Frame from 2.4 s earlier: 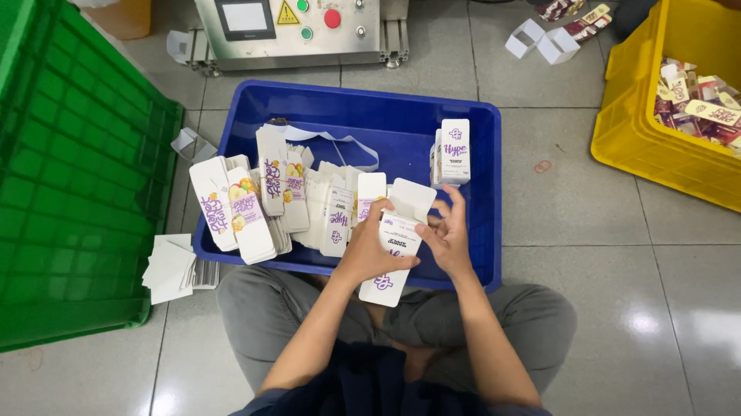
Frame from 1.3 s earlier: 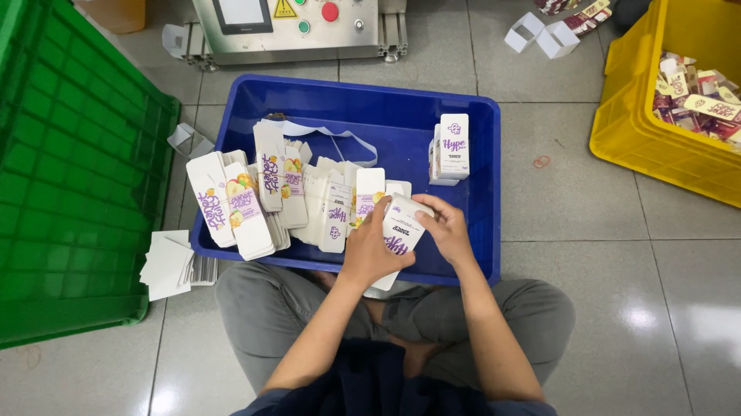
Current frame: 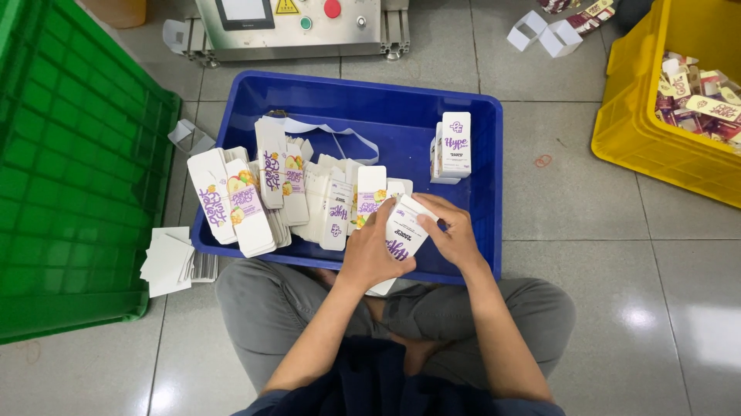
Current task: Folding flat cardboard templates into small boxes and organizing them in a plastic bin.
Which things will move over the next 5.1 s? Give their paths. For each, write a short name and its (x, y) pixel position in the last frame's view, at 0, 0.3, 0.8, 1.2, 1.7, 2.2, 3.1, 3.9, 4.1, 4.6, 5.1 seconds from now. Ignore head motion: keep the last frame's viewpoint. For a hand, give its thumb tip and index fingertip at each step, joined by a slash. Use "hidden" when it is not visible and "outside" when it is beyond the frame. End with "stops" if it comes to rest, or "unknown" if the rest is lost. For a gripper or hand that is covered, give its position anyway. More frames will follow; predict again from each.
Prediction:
white and purple fruit-print carton: (399, 237) (401, 237) (404, 241) (407, 246) (403, 239) (402, 239) (398, 240) (462, 128) stops
left hand: (410, 261)/(392, 201) (410, 262)/(394, 201) (412, 266)/(399, 207) (415, 271)/(404, 211) (418, 261)/(398, 201) (423, 259)/(398, 201) (377, 217)/(411, 244) (361, 225)/(352, 211) (362, 224)/(354, 210) (371, 224)/(359, 212) (374, 215)/(362, 213)
right hand: (419, 218)/(414, 199) (419, 217)/(413, 197) (416, 207)/(414, 206) (424, 214)/(417, 215) (414, 225)/(419, 201) (409, 224)/(415, 205) (420, 239)/(417, 208) (386, 221)/(408, 212) (399, 222)/(408, 217) (400, 218)/(406, 210) (403, 213)/(404, 205)

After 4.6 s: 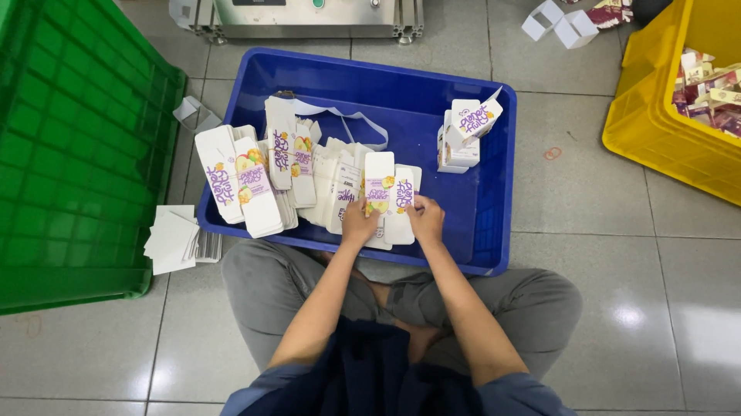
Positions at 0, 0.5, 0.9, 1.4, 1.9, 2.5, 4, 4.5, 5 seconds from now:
white and purple fruit-print carton: (388, 194) (389, 197) (385, 209) (400, 218) (403, 221) (413, 226) (421, 216) (419, 226) (425, 239)
left hand: (377, 213)/(365, 201) (380, 204)/(368, 202) (379, 208)/(395, 208) (382, 229)/(400, 219) (370, 225)/(390, 222) (398, 250)/(400, 224) (405, 219)/(390, 190) (422, 235)/(403, 226) (422, 246)/(398, 181)
right hand: (407, 208)/(412, 200) (410, 203)/(412, 195) (401, 211)/(397, 208) (410, 207)/(410, 188) (409, 208)/(418, 194) (441, 189)/(438, 185) (441, 206)/(447, 181) (423, 216)/(443, 187) (441, 217)/(448, 185)

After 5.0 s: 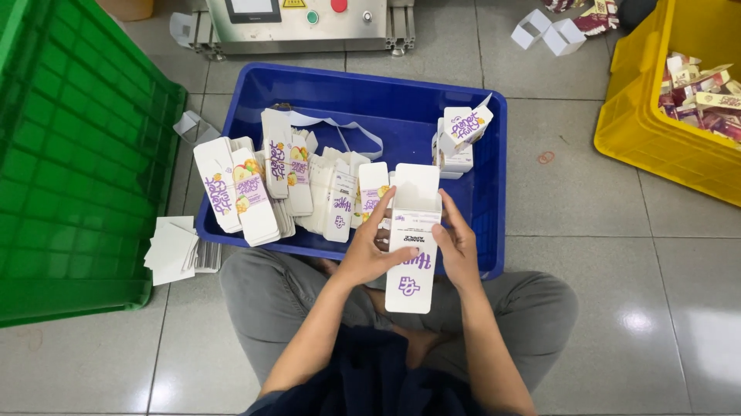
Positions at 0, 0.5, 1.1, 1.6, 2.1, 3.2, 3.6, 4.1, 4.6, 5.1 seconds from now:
white and purple fruit-print carton: (412, 240) (418, 257) (415, 255) (410, 261) (401, 254) (402, 244) (401, 243) (399, 247) (404, 251) (395, 251)
left hand: (417, 253)/(393, 190) (422, 253)/(406, 232) (420, 250)/(407, 229) (416, 246)/(405, 223) (415, 243)/(397, 200) (414, 263)/(389, 205) (413, 261)/(386, 199) (412, 264)/(383, 195) (416, 270)/(397, 201) (412, 261)/(383, 200)
right hand: (435, 224)/(441, 192) (442, 229)/(433, 244) (442, 233)/(458, 190) (436, 231)/(445, 218) (430, 224)/(433, 222) (416, 217)/(415, 202) (417, 221)/(410, 206) (410, 234)/(406, 208) (408, 237)/(403, 215) (411, 235)/(412, 221)

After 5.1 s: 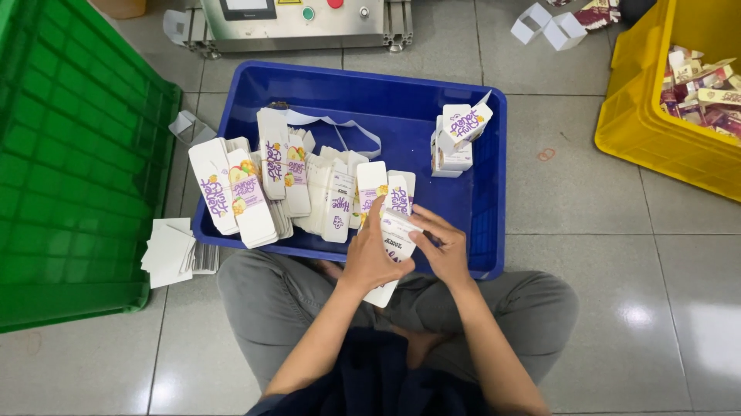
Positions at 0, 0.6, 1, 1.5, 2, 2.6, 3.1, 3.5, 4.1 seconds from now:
white and purple fruit-print carton: (394, 248) (449, 189) (447, 187) (453, 184) (400, 114) (385, 136) stops
left hand: (410, 259)/(381, 197) (374, 228)/(350, 206) (378, 218)/(353, 200) (375, 222)/(360, 211) (370, 219)/(358, 205) (372, 221)/(360, 205) (374, 220)/(360, 210) (376, 219)/(362, 214) (365, 198)/(370, 197)
right hand: (410, 233)/(410, 219) (457, 209)/(442, 214) (430, 210)/(459, 200) (434, 215)/(472, 192) (402, 165)/(422, 141) (392, 216)/(412, 205) (392, 218)/(410, 205) (393, 216)/(410, 205) (409, 204)/(410, 192)

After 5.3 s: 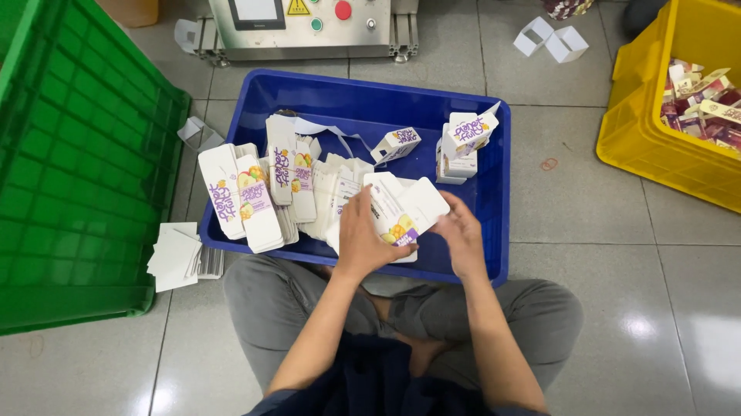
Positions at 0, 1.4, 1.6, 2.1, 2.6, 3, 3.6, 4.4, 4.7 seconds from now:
white and purple fruit-print carton: (401, 213) (386, 222) (395, 224) (420, 241) (422, 258) (418, 265) (419, 263) (410, 268) (402, 264)
left hand: (413, 248)/(370, 186) (400, 212)/(364, 204) (388, 213)/(374, 202) (417, 245)/(402, 196) (425, 251)/(414, 225) (421, 250)/(412, 239) (421, 250)/(412, 240) (416, 239)/(393, 213) (417, 243)/(388, 201)
right hand: (438, 216)/(438, 193) (389, 263)/(399, 213) (402, 251)/(417, 207) (438, 234)/(449, 197) (431, 238)/(434, 238) (435, 240)/(437, 251) (436, 243)/(444, 250) (430, 240)/(455, 220) (436, 235)/(432, 233)

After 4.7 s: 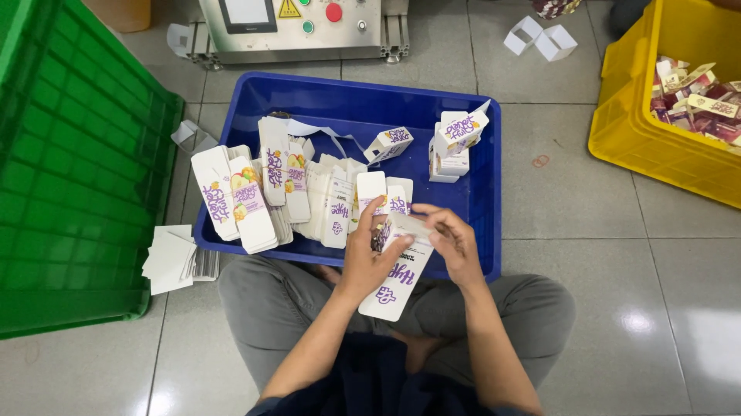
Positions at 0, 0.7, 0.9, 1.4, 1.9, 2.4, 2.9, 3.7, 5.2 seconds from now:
white and purple fruit-print carton: (397, 261) (403, 249) (403, 251) (397, 249) (397, 249) (395, 250) (399, 241) (395, 236) (461, 192)
left hand: (411, 240)/(382, 199) (423, 264)/(391, 203) (421, 265)/(389, 200) (418, 261)/(381, 195) (422, 257)/(382, 196) (422, 258)/(385, 203) (415, 250)/(383, 207) (416, 249)/(394, 200) (364, 230)/(356, 216)
right hand: (430, 232)/(426, 230) (422, 224)/(417, 210) (421, 226)/(413, 213) (411, 232)/(401, 214) (405, 231)/(415, 212) (404, 232)/(418, 223) (398, 227)/(411, 214) (406, 229)/(410, 215) (448, 209)/(471, 216)

